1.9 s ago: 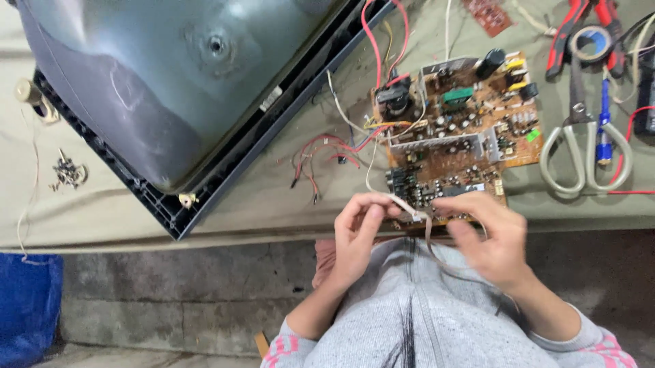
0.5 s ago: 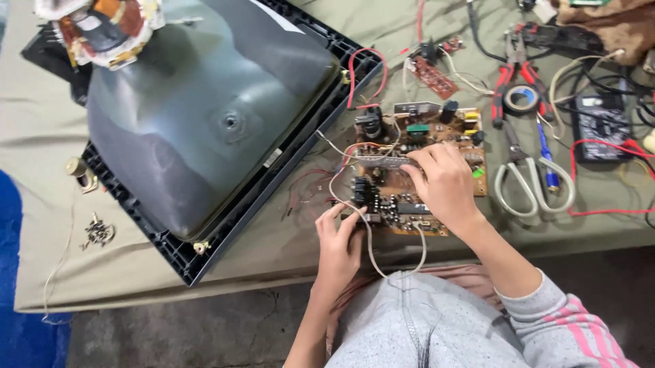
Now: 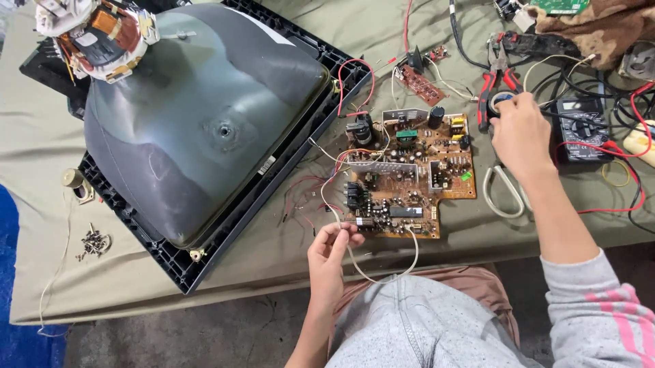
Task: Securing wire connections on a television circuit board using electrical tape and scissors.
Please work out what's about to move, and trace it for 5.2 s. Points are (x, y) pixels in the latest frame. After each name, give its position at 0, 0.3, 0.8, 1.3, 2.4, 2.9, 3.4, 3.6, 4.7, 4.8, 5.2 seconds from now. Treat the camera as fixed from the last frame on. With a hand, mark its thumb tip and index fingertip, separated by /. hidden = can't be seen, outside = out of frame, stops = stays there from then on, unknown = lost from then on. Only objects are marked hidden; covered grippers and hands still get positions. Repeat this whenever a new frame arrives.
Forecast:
black electrical tape roll: (501, 102) (504, 100) (389, 218) (373, 237) (370, 229) (366, 226) (380, 219) (416, 206) (422, 182) (413, 183) (398, 189)
large grey-handled scissors: (506, 184) (506, 184) (506, 184) (506, 184) (506, 184) (506, 184) (506, 184) (502, 183) (472, 178) (449, 179) (436, 173)
left hand: (344, 232)/(350, 229) (338, 239)/(335, 219) (362, 249)/(350, 196) (384, 248)/(350, 210) (360, 237)/(356, 246) (353, 231)/(344, 219) (349, 234)/(365, 235) (384, 201)/(406, 206) (420, 152)/(436, 157) (413, 158)/(429, 160) (402, 163)/(404, 171)
right hand: (495, 121)/(500, 109) (499, 116)/(508, 109) (403, 233)/(400, 224) (383, 256)/(377, 243) (363, 252)/(374, 246) (353, 249)/(364, 241) (375, 236)/(385, 230) (405, 223)/(417, 210) (424, 193)/(447, 188) (406, 194)/(433, 195) (400, 205)/(423, 199)

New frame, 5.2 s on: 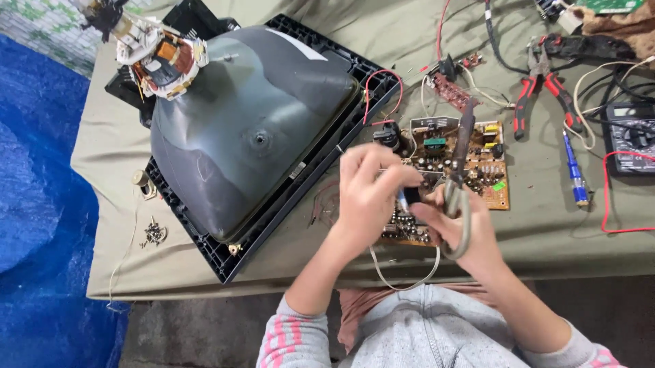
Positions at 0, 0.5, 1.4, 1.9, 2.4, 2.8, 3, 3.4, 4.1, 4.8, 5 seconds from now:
black electrical tape roll: (411, 196) (451, 183) (535, 155) (511, 145) (529, 150) (543, 157) (548, 153) (558, 158) (548, 156) stops
large grey-handled scissors: (455, 182) (569, 233) (559, 234) (546, 239) (553, 236) (559, 223) (564, 224) (570, 218) (568, 201) (578, 200) (577, 200)
left hand: (411, 171)/(414, 179) (489, 159)/(489, 160) (540, 136)/(541, 135) (491, 120)/(527, 129) (542, 134)/(544, 143) (559, 138)/(556, 148) (569, 139)/(564, 151) (585, 135)/(583, 152) (585, 143)/(588, 146) (586, 145)/(586, 146) (601, 123)/(602, 124)
right hand: (416, 212)/(440, 208) (622, 258)/(533, 263) (619, 233)/(536, 282) (610, 238)/(530, 295) (616, 240)/(530, 287) (628, 227)/(533, 267) (633, 229)/(541, 270) (632, 223)/(552, 262) (604, 203)/(549, 238) (616, 203)/(558, 237) (607, 201)/(559, 237)

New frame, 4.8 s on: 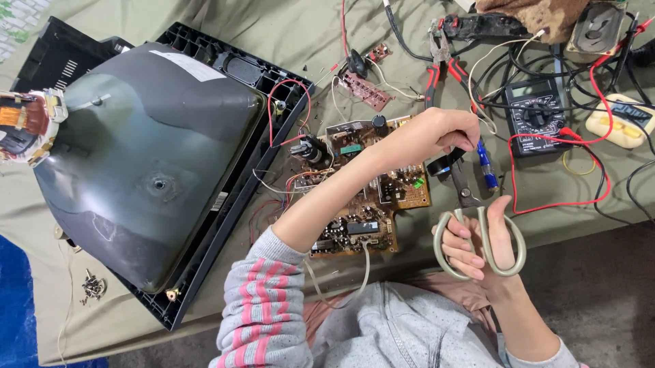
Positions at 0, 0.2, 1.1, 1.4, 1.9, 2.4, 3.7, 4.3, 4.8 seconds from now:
large grey-handled scissors: (469, 204) (470, 203) (436, 127) (421, 170) stops
short strip of black tape: hidden (466, 141) (312, 258) (270, 290) (274, 299) (295, 269) (287, 278) (289, 276) (293, 276)
left hand: (473, 144)/(473, 146) (477, 125)/(478, 126) (235, 254)/(239, 257) (261, 298)/(264, 295) (273, 301)/(273, 295) (257, 288)/(246, 274) (271, 289)/(272, 269) (276, 290)/(273, 271) (277, 282)/(287, 269)
right hand: (511, 194)/(465, 235) (504, 193)/(468, 235) (440, 147)/(460, 141) (295, 294)/(294, 258) (274, 303)/(266, 281) (298, 270)/(298, 269) (288, 282)/(290, 276) (284, 280)/(290, 276) (288, 276)/(296, 269)

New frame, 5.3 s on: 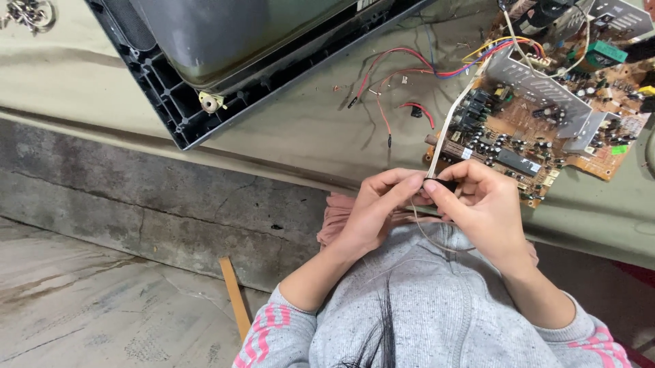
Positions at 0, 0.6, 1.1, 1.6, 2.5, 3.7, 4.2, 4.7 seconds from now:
short strip of black tape: (439, 185) (423, 188) (422, 188) (423, 189) (427, 187) (423, 187) (426, 191) (410, 174)
white spliced cable: (430, 176) (424, 180) (421, 181) (422, 181) (426, 178) (423, 179) (423, 179) (415, 181)
left hand: (420, 176)/(429, 173) (417, 180)/(422, 174) (417, 182)/(419, 168) (420, 184)/(427, 185) (421, 183)/(434, 177) (410, 186)/(411, 181) (416, 196)/(398, 218) (411, 176)/(397, 160)
right hand: (430, 188)/(436, 183) (428, 185)/(423, 185) (426, 181)/(424, 175) (432, 183)/(441, 173) (435, 177)/(439, 157) (453, 161)/(451, 175) (436, 172)/(436, 170) (435, 175)/(433, 171)

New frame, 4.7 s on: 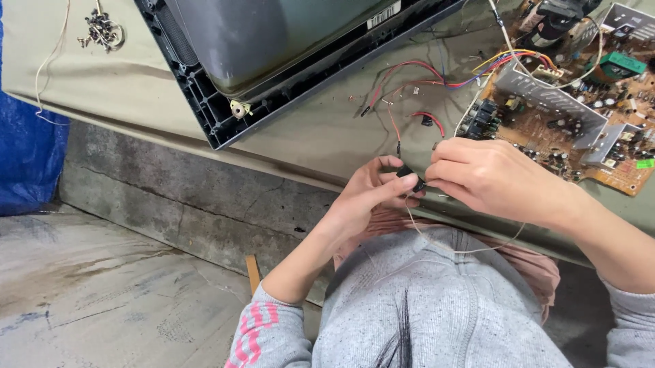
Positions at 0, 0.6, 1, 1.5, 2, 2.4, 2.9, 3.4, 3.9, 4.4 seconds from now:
short strip of black tape: (410, 179) (410, 179) (424, 186) (416, 179) (417, 183) (431, 194) (433, 193) (426, 182) (430, 187) (431, 189)
left hand: (411, 180)/(402, 166) (416, 185)/(383, 172) (420, 203)/(421, 186) (389, 166)/(407, 166) (418, 188)/(429, 192) (424, 189)/(427, 193) (428, 192)/(422, 198) (428, 188)/(420, 174) (423, 168)/(453, 185) (431, 185)/(454, 178)

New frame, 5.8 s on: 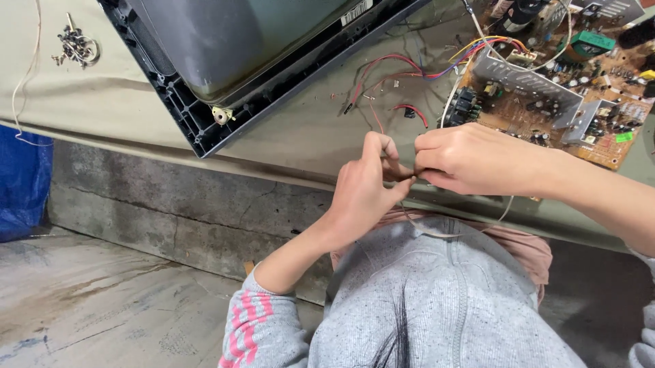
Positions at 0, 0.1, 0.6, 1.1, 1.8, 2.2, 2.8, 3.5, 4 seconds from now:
short strip of black tape: (411, 178) (406, 181) (410, 173) (406, 173) (418, 177) (428, 176) (421, 180) (419, 174) (411, 172)
white spliced cable: (413, 177) (412, 178) (410, 184) (404, 183) (420, 175) (426, 172) (415, 181) (419, 174) (408, 174)
left hand: (410, 182)/(391, 160) (406, 187)/(394, 163) (361, 147)/(395, 154) (404, 172)/(414, 183) (412, 183)/(414, 172) (424, 180)/(421, 167) (412, 168)/(428, 185) (418, 179)/(413, 181) (418, 183)/(399, 151)
right hand: (424, 176)/(436, 173) (430, 173)/(437, 171) (428, 173)/(431, 169) (429, 175)/(422, 169) (426, 172)/(422, 167) (426, 164)/(426, 164) (429, 163)/(428, 163) (422, 169)/(424, 168) (419, 160)/(422, 163)

